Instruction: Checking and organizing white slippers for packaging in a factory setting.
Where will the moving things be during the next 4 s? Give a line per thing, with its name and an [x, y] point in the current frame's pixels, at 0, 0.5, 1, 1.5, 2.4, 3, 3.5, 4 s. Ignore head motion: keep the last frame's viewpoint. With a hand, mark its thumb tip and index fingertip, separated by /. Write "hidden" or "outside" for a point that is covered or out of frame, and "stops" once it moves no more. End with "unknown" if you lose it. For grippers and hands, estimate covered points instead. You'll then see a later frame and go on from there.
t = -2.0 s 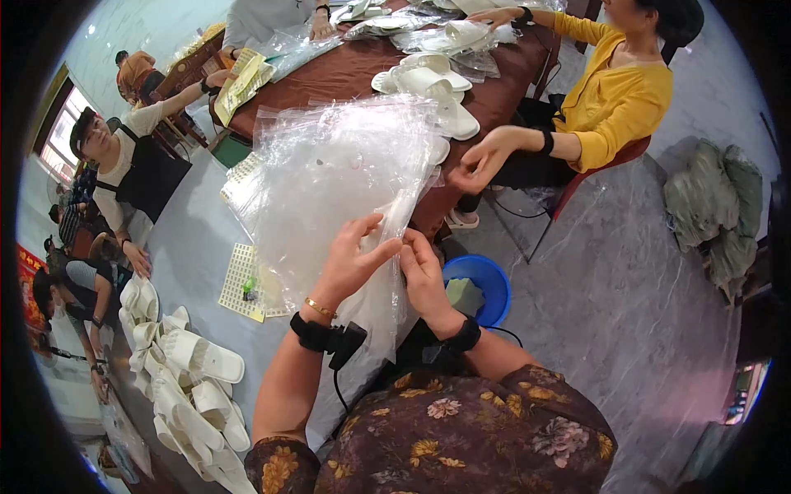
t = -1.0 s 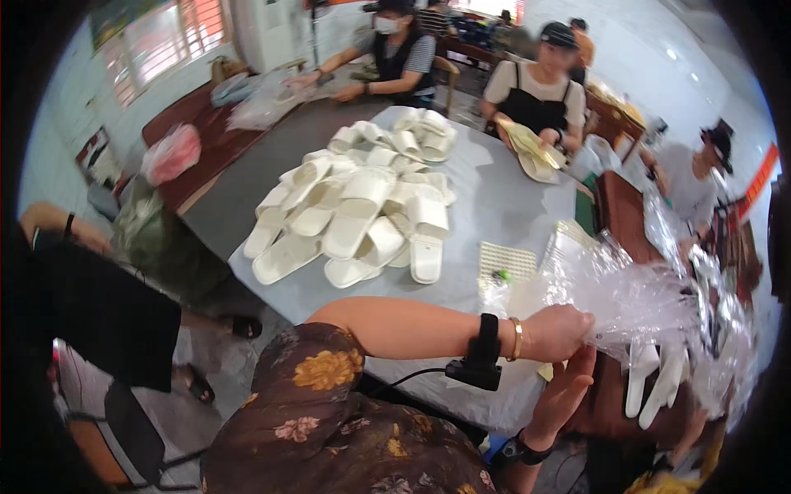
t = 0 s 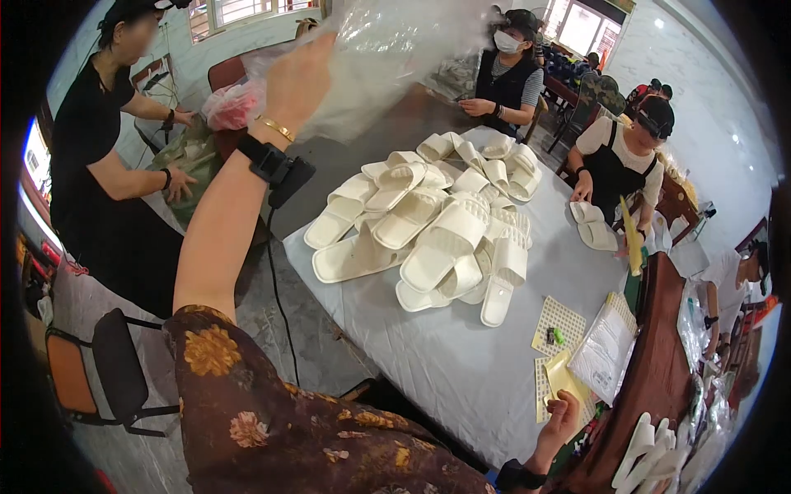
stack of clear plastic bags: [389, 59] [313, 165] stops
pair of white slippers: [393, 185] [393, 185] [393, 185] [404, 170] [311, 157] [342, 178] stops
left hand: [323, 60]/[331, 41] [333, 188]/[333, 184] [357, 195]/[357, 171] [391, 190]/[397, 177] [288, 165]/[290, 172] [374, 229]/[370, 209] [470, 384]/[482, 376] [459, 383]/[469, 376]
right hand: [564, 400]/[558, 396] [512, 412]/[513, 407] [509, 411]/[511, 406] [509, 412]/[511, 406] [509, 411]/[511, 405] [511, 419]/[514, 414] [533, 417]/[558, 406] [620, 459]/[636, 463]

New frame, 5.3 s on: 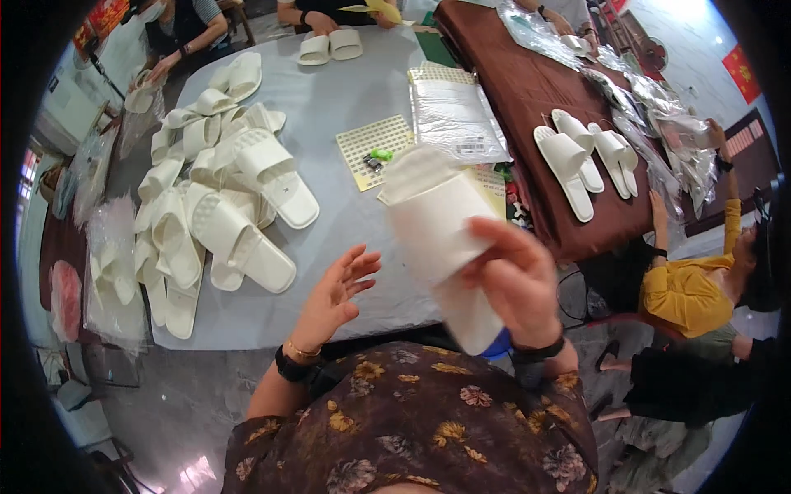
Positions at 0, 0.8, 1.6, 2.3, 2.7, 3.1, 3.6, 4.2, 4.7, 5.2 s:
white slipper: [420, 173] [328, 266] [350, 232] [330, 248] [341, 263] [339, 257] stops
white slipper: [447, 253] [394, 228] [452, 193] [403, 187] [396, 247] stops
small size sticker: hidden hidden hidden [428, 240] [428, 240] [428, 240] hidden hidden hidden [440, 222]
left hand: [363, 301]/[363, 251] [310, 277]/[313, 253] [259, 259]/[292, 246] [332, 280]/[329, 260] [330, 273]/[329, 273] [359, 290]/[348, 292] [403, 295]/[397, 263] stops
right hand: [491, 268]/[474, 222] [439, 233]/[431, 213] [489, 210]/[483, 199] [436, 212]/[423, 203] [414, 258]/[421, 234] [425, 261]/[428, 245] [412, 270]/[414, 264] [414, 269]/[417, 263] [409, 270]/[415, 262] [443, 227]/[446, 226]

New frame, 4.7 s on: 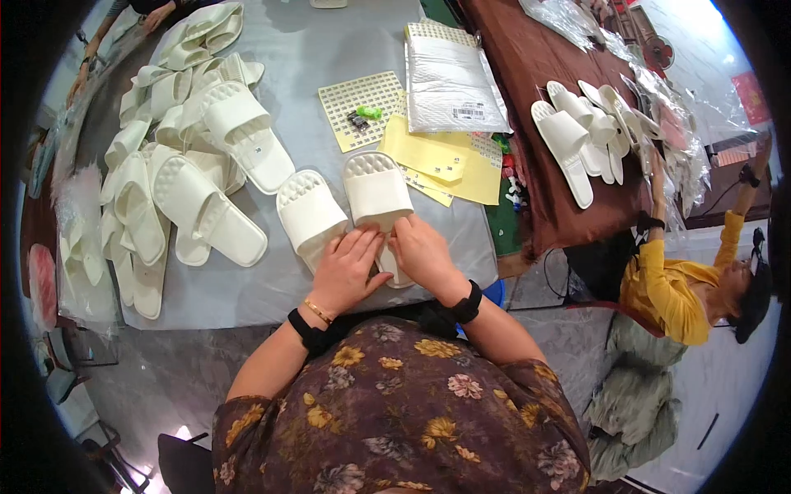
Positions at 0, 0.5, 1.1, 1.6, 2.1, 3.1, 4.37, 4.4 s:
small size sticker: hidden [435, 196] [422, 162] hidden hidden hidden hidden hidden
right hand: [392, 242]/[399, 234] [432, 198]/[436, 196] [423, 161]/[430, 161] [423, 160]/[424, 161] [579, 151]/[575, 146] [585, 145]/[577, 140] [612, 122]/[620, 117] [619, 125]/[626, 120]

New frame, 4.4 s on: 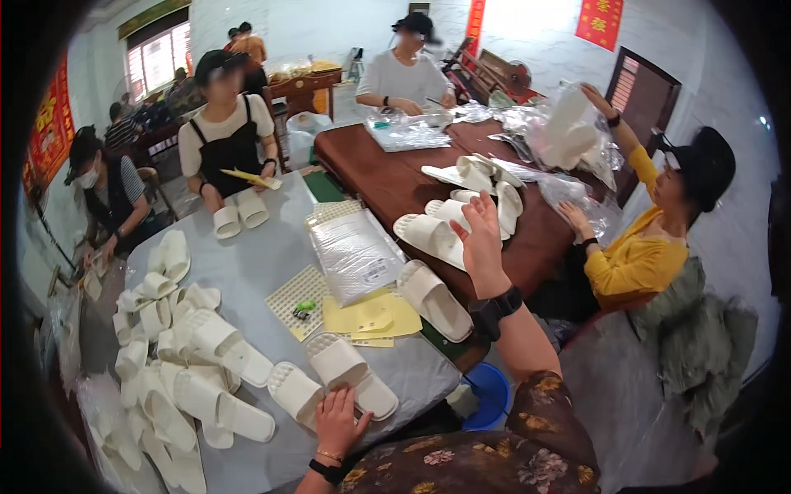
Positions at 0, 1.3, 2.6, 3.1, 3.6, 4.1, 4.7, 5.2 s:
white slipper: [352, 375] [352, 375] [352, 375] [352, 375] [352, 375] [352, 375] [343, 376] [336, 375]
left hand: [372, 414]/[352, 390] [362, 415]/[345, 391] [334, 484]/[327, 430] outside/[317, 447] [289, 479]/[294, 435] [305, 437]/[298, 422] [357, 430]/[331, 402] [353, 422]/[332, 397]
right hand: [468, 207]/[479, 193] [502, 239]/[513, 201] [347, 457]/[352, 452] [339, 469]/[339, 464] [331, 459]/[332, 456] [370, 393]/[367, 392] [370, 401]/[361, 372] [370, 369]/[363, 357]

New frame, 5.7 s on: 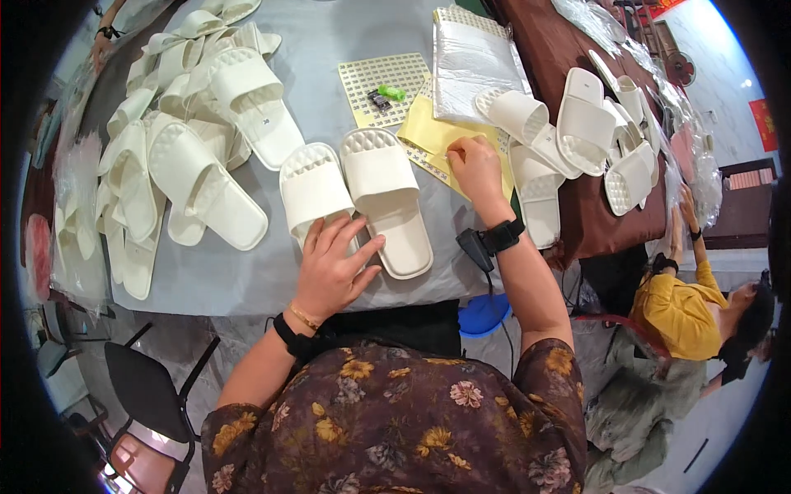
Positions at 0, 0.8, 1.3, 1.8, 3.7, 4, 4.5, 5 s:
white slipper: [319, 204] [319, 204] [319, 204] [324, 206] [132, 71] [181, 32] stops
white slipper: [386, 201] [386, 201] [386, 201] [386, 201] [163, 94] [162, 83] stops
white slipper: [585, 120] [585, 120] [585, 120] [585, 120] [585, 120] [585, 120] [564, 110] [632, 136]
left hand: [374, 268]/[379, 239] [375, 266]/[382, 239] [374, 267]/[383, 240] [367, 261]/[369, 235] [121, 98]/[110, 77] [180, 139]/[165, 106] [330, 266]/[334, 242] [314, 264]/[318, 245]
right hand: [452, 153]/[453, 149] [406, 218]/[407, 214] [405, 213]/[407, 206] [418, 207]/[422, 205] [417, 220]/[415, 216] [541, 178]/[545, 170] [562, 122]/[572, 101] [625, 152]/[633, 147]

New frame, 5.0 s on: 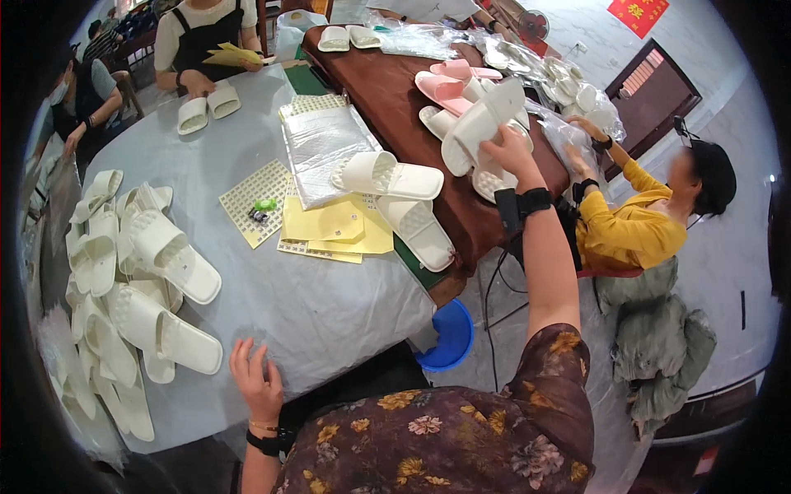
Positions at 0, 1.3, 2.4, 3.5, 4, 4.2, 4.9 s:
white slipper: [482, 125] [369, 321] [304, 351] [261, 339] stops
white slipper: hidden [307, 266] [275, 294] stops
left hand: [267, 366]/[261, 349] [265, 360]/[245, 340] [305, 373]/[269, 344] [320, 344]/[314, 322] unknown
right hand: [480, 143]/[488, 133] [375, 280]/[360, 270] [321, 300]/[311, 286] [334, 316]/[328, 305] [333, 316]/[328, 305] [336, 318]/[329, 308] [337, 310]/[330, 305]

